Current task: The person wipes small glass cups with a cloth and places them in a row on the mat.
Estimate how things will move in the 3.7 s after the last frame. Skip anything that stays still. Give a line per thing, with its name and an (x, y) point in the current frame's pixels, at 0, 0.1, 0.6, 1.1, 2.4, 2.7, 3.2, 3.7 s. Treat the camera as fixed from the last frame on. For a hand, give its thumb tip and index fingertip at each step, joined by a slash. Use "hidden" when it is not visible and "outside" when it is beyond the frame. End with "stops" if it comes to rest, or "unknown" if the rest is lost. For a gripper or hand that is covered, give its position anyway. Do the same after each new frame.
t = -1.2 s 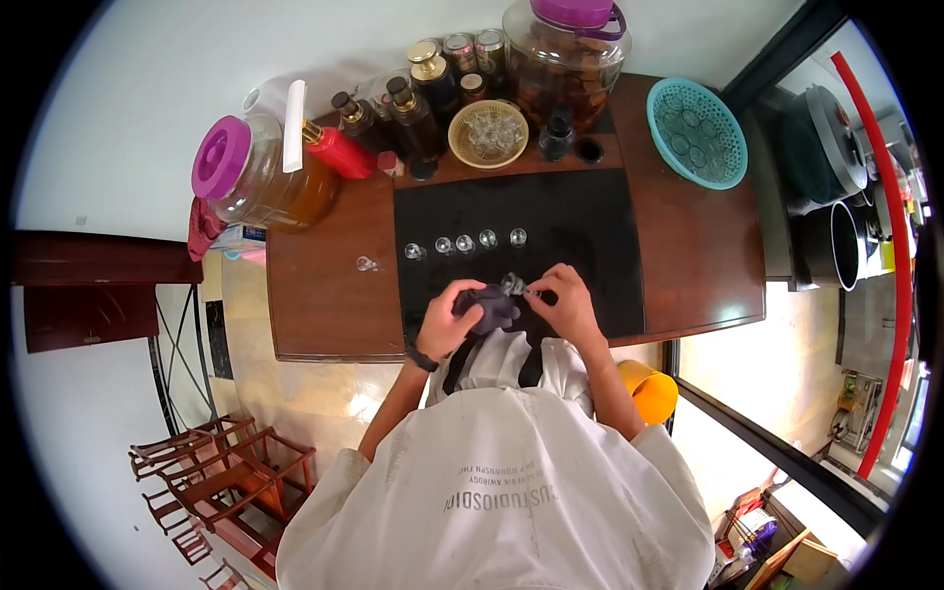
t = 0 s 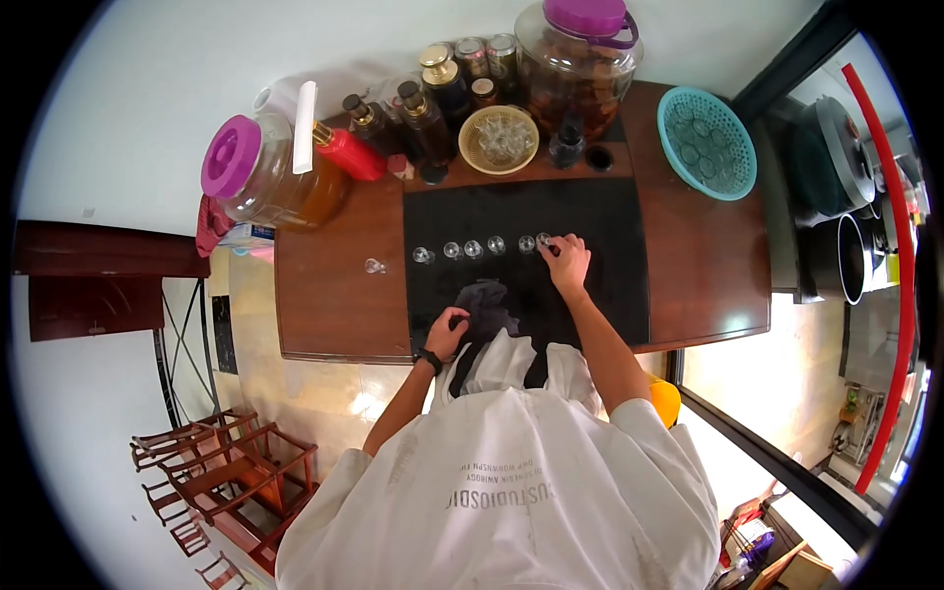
small glass cup: (543, 240) (543, 241) (542, 242) (535, 242) (521, 247) (516, 247) (529, 245) (526, 246)
small glass cup: (527, 243) (527, 243) (527, 243) (519, 244) (509, 248) (503, 246) (511, 245) (511, 245)
right hand: (542, 247)/(549, 245) (541, 249)/(549, 247) (539, 251)/(547, 247) (532, 253)/(541, 247) (518, 255)/(515, 241) (514, 254)/(510, 239) (530, 255)/(524, 233) (523, 254)/(519, 232)

